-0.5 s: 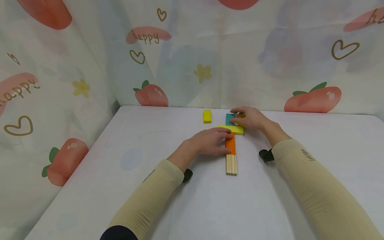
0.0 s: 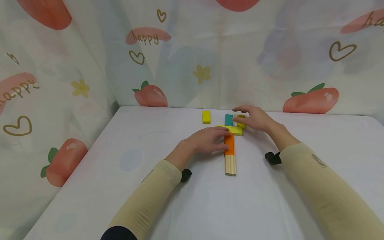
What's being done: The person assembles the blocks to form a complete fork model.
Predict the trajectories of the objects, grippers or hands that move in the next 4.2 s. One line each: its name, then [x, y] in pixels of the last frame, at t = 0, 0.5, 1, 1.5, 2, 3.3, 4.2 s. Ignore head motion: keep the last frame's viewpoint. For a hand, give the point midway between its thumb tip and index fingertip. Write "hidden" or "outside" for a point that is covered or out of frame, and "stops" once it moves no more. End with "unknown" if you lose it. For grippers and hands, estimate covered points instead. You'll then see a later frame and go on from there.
left hand: [236, 141] [229, 133] [219, 124] [214, 117] [213, 115] [213, 117] [218, 118]
right hand: [240, 116] [239, 121] [237, 127] stops

